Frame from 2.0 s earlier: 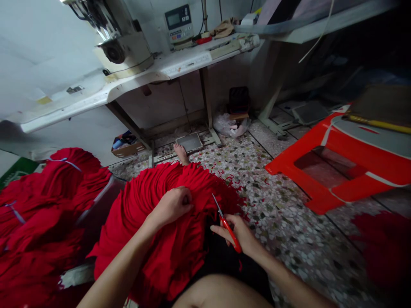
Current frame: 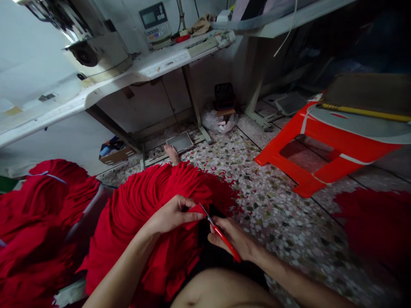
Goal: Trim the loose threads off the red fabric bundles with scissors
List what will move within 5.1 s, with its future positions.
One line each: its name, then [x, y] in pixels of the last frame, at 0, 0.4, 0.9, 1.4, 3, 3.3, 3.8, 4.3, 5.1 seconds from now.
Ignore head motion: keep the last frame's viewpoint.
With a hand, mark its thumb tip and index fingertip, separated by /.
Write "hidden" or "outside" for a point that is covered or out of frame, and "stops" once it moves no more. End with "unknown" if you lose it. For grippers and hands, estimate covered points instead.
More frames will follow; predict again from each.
red-handled scissors: [218, 231] [224, 227] [197, 194] [199, 176] [228, 234] [225, 238] [220, 233] [223, 237] [219, 222]
stack of red fabric pieces: [156, 224] [155, 226] [150, 225] [149, 221] [148, 235] [152, 231] [153, 229] stops
left hand: [205, 217]/[205, 220] [201, 235]/[194, 241] [178, 307]/[158, 296] [173, 298]/[183, 277] [193, 228]/[194, 233] [195, 220]/[197, 223] [199, 219]/[200, 225] [208, 226]/[207, 234] [177, 188]/[180, 187]
right hand: [205, 237]/[216, 238] [207, 233]/[221, 234] [184, 201]/[193, 202] [187, 182]/[196, 183] [218, 245]/[225, 242] [216, 247]/[222, 246] [210, 247]/[222, 245] [212, 248]/[221, 244] [206, 231]/[218, 230]

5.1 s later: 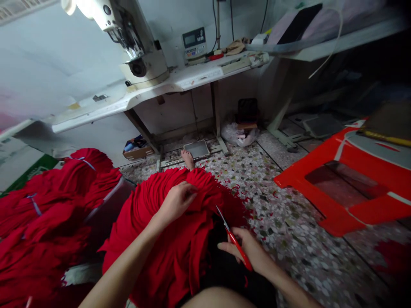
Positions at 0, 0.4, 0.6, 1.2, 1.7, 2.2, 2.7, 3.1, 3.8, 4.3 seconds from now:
red-handled scissors: [234, 239] [231, 237] [236, 230] [236, 234] [234, 225] [231, 233] [227, 234] [230, 241] [236, 239] [235, 227]
left hand: [196, 194]/[198, 194] [199, 199]/[198, 197] [198, 197]/[196, 196] [194, 235]/[202, 234] [205, 210]/[202, 215] [210, 205]/[210, 210] [215, 215]/[212, 217] [217, 218]/[215, 221] [208, 264]/[207, 268] [194, 194]/[192, 194]
right hand: [219, 245]/[231, 247] [217, 242]/[230, 249] [220, 233]/[231, 244] [221, 236]/[233, 246] [219, 232]/[229, 234] [220, 237]/[224, 240] [213, 241]/[226, 243] [219, 246]/[227, 245] [221, 240]/[233, 248] [229, 219]/[227, 236]

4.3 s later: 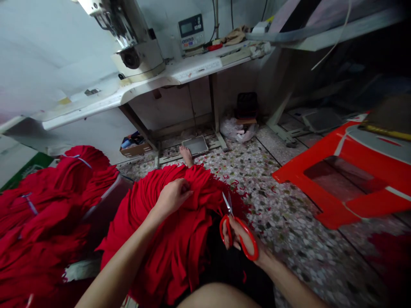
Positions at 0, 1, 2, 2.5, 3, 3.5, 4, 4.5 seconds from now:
red-handled scissors: [234, 224] hidden [237, 230] [227, 242] [231, 247] [224, 242] [236, 235] [233, 235]
left hand: [192, 192]/[190, 192] [211, 208]/[208, 213] [210, 212]/[208, 215] [212, 215]/[209, 220] [211, 217]/[207, 223] [216, 222]/[212, 228] [197, 227]/[199, 229] [192, 193]/[190, 193]

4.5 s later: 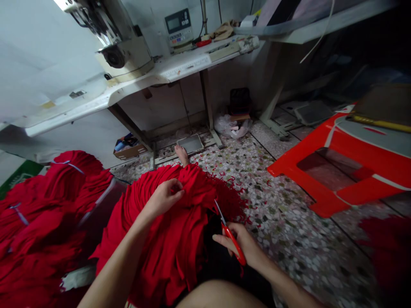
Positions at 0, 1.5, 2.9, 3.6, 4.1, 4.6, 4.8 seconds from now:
red-handled scissors: [229, 232] [231, 209] [220, 234] [221, 235] [226, 235] [225, 233] [229, 228]
left hand: [185, 194]/[183, 193] [203, 215]/[198, 217] [205, 213]/[202, 218] [212, 223]/[208, 227] [180, 209]/[180, 213] [186, 192]/[182, 190] [189, 194]/[184, 195]
right hand: [213, 237]/[226, 242] [212, 214]/[221, 216] [206, 241]/[218, 241] [209, 242]/[220, 242] [212, 241]/[226, 245] [210, 239]/[223, 243] [215, 232]/[225, 239]

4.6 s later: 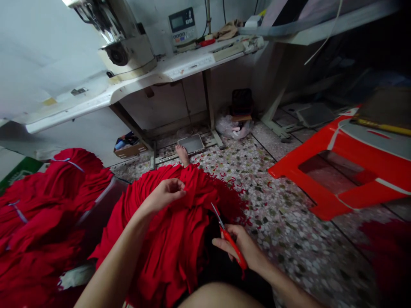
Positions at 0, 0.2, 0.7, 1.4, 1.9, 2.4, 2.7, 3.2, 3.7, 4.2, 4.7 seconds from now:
red-handled scissors: [227, 234] [231, 230] [222, 236] [223, 239] [227, 235] [226, 226] [227, 221] [220, 197] [212, 165] [227, 210] [221, 228]
left hand: [188, 192]/[184, 191] [192, 195]/[186, 195] [202, 209]/[199, 212] [208, 219]/[205, 225] [191, 236]/[186, 242] [189, 206]/[193, 206] [188, 200]/[187, 200] [188, 187]/[183, 186] [190, 187]/[185, 189] [205, 196]/[204, 198] [206, 206]/[204, 209]
right hand: [212, 241]/[224, 245] [217, 234]/[227, 241] [209, 239]/[218, 245] [209, 241]/[218, 247] [210, 239]/[224, 244] [211, 227]/[224, 234] [213, 224]/[225, 232] [203, 200]/[210, 203] [201, 161]/[208, 162] [215, 214]/[222, 217] [208, 232]/[216, 234]

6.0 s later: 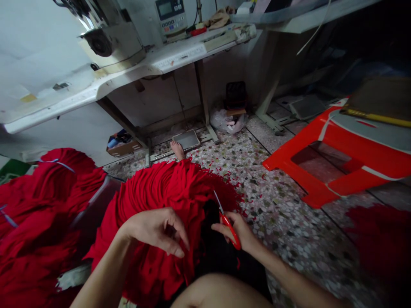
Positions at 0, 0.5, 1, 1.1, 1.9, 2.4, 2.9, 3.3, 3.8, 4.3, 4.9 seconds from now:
red-handled scissors: [226, 221] [203, 186] [198, 163] [204, 171] [218, 225] [222, 231] [219, 230] [218, 197] [212, 179] [187, 151] [206, 166]
stack of red fabric pieces: [159, 221] [156, 223] [147, 222] [142, 225] [154, 228] [156, 225] [159, 224] [157, 225] [155, 221] [147, 224] [149, 220]
left hand: [187, 251]/[192, 249] [184, 195]/[183, 197] [180, 190]/[180, 195] [184, 192]/[181, 194] [197, 206]/[198, 208] [201, 213]/[199, 220] [198, 229]/[194, 236] [176, 233]/[171, 242] [184, 200]/[186, 199] [176, 187]/[176, 187] [182, 183]/[180, 184]
right hand: [211, 225]/[223, 228] [186, 191]/[197, 192] [178, 177]/[192, 175] [185, 184]/[199, 182] [205, 230]/[215, 231] [210, 236]/[220, 240] [204, 242]/[219, 241] [205, 192]/[212, 201] [197, 181]/[207, 183] [170, 160]/[183, 159] [191, 171]/[202, 174]

